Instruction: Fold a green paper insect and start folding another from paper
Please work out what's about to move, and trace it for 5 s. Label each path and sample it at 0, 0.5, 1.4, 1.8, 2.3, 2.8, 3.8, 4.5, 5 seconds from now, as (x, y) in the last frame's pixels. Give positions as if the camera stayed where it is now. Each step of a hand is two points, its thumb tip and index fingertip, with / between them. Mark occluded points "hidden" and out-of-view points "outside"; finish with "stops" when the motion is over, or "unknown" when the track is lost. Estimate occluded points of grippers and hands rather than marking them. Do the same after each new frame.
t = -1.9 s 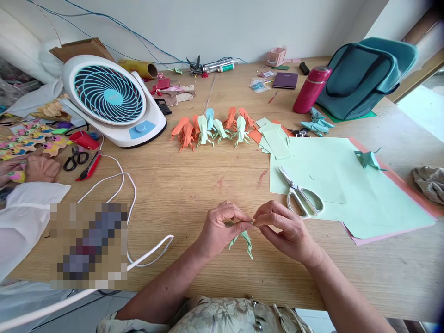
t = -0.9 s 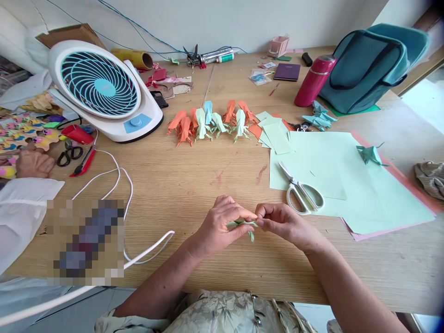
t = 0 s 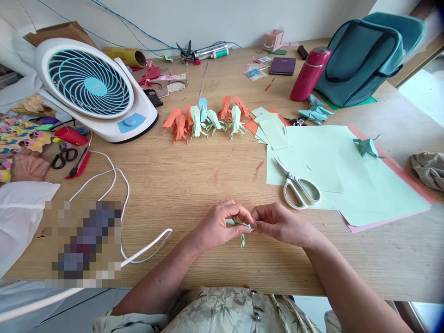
green paper insect: (241, 226) (241, 224) (241, 221) (239, 220) (240, 222) (240, 218) (241, 217) (237, 214) (235, 213)
left hand: (250, 230)/(250, 225) (252, 227)/(249, 225) (250, 220)/(249, 222) (251, 221)/(248, 222) (252, 223)/(251, 223) (251, 219)/(250, 221) (251, 215)/(244, 216) (248, 213)/(244, 216) (244, 211)/(243, 214)
right hand: (247, 226)/(255, 231) (246, 224)/(253, 234) (251, 225)/(252, 228) (250, 222)/(254, 227) (252, 222)/(257, 228) (251, 219)/(256, 227) (256, 212)/(249, 216) (254, 211)/(248, 214) (258, 209)/(253, 212)

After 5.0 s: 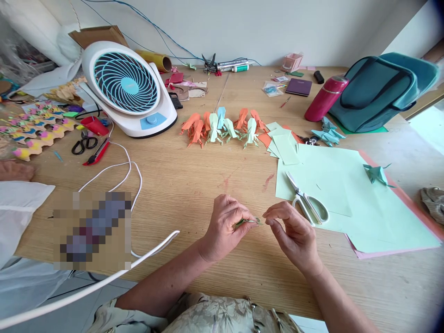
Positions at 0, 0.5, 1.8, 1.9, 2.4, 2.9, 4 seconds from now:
green paper insect: (246, 221) (251, 222) (247, 218) (246, 218) (245, 221) (255, 231) (254, 216)
left hand: (257, 220)/(254, 223) (254, 221)/(255, 224) (248, 209)/(247, 214) (248, 208)/(248, 213) (243, 204)/(249, 209) (255, 232)/(251, 229) (256, 219)/(249, 221)
right hand: (270, 220)/(266, 222) (263, 226)/(260, 227) (253, 223)/(250, 205) (250, 222)/(247, 208) (253, 218)/(249, 219) (258, 223)/(256, 210) (257, 220)/(257, 221)

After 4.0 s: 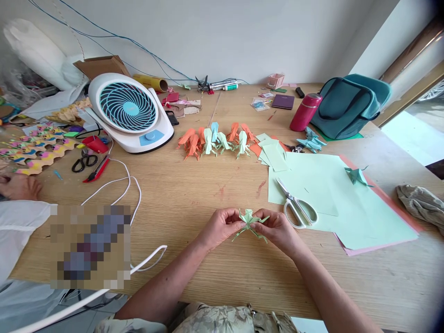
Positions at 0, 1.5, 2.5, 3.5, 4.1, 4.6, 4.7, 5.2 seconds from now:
green paper insect: (248, 221) (218, 166) (219, 164) (219, 165) (223, 168) (233, 163) (232, 162) (236, 160)
white-handled scissors: (293, 203) (293, 203) (296, 206) (355, 206) stops
left hand: (250, 224)/(244, 226) (212, 166)/(210, 165) (215, 172)/(214, 168) (212, 174)/(212, 166) (219, 173)/(220, 172) (230, 170)/(230, 170) (231, 170)/(231, 170) (234, 172)/(234, 166)
right hand: (251, 224)/(251, 226) (252, 219)/(247, 223) (299, 212)/(301, 206) (304, 204)/(303, 199) (237, 176)/(236, 169) (237, 171)/(240, 167) (237, 172)/(240, 167) (241, 167)/(243, 166)

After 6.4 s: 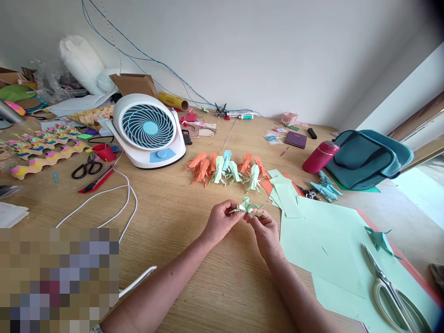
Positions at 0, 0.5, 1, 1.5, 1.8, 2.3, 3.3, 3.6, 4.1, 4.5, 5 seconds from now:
green paper insect: (246, 206) (246, 207) (245, 207) (247, 209) (245, 207) (248, 208) (229, 201) stops
small green paper sheet: (318, 240) (318, 240) (318, 240) (318, 240) (318, 240) (318, 240) (318, 240) (315, 237) (304, 260) (290, 263) (308, 287)
left hand: (247, 212)/(242, 213) (248, 215)/(243, 209) (247, 215)/(243, 204) (249, 215)/(243, 216) (247, 213)/(239, 216) (250, 218)/(244, 214) (226, 205)/(220, 195) (217, 217)/(217, 208) (235, 243)/(241, 241) (237, 250)/(243, 234) (266, 261)/(271, 265)
right hand: (249, 215)/(250, 213) (251, 214)/(249, 218) (250, 214)/(248, 216) (248, 215)/(245, 218) (246, 216)/(244, 220) (250, 214)/(248, 219) (306, 269)/(300, 250) (323, 270)/(303, 251) (309, 285)/(289, 260) (296, 284)/(282, 264) (344, 315)/(332, 302)

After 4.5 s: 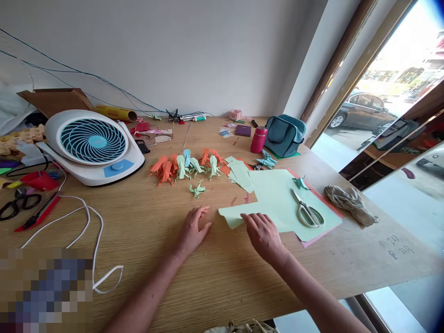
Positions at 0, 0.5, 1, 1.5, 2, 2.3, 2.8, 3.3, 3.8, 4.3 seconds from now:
small green paper sheet: (244, 214) (252, 220) (222, 245) (212, 245) (208, 247) (208, 244) (210, 245) (204, 234) (199, 246) (194, 263)
left hand: (208, 222)/(210, 209) (225, 216)/(229, 218) (194, 259)/(209, 254) (165, 244)/(184, 233) (215, 271)/(222, 265) (209, 264)/(215, 270) (209, 260)/(206, 268) (217, 259)/(216, 264) (219, 264)/(218, 266) (208, 258)/(203, 257)
right hand: (251, 226)/(240, 217) (274, 226)/(268, 223) (259, 234)/(248, 233) (251, 251)/(244, 254) (238, 264)/(233, 266) (250, 257)/(246, 254) (245, 253)/(245, 255) (240, 252)/(237, 245) (237, 256)/(230, 254) (233, 250)/(231, 253)

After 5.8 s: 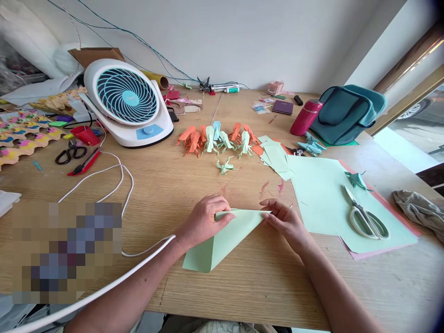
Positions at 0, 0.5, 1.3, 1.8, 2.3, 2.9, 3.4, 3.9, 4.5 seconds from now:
small green paper sheet: (223, 237) (234, 237) (237, 241) stops
left hand: (232, 214)/(228, 218) (238, 216)/(237, 217) (242, 221)/(241, 225) (243, 221)/(242, 228) (241, 220)/(241, 227) (239, 222)/(238, 231) (240, 226)/(237, 236) stops
right hand: (263, 213)/(261, 206) (267, 218)/(265, 215) (267, 221)/(264, 216) (270, 220)/(268, 220) (272, 217)/(266, 220) (276, 217)/(266, 214) (280, 220)/(265, 218) stops

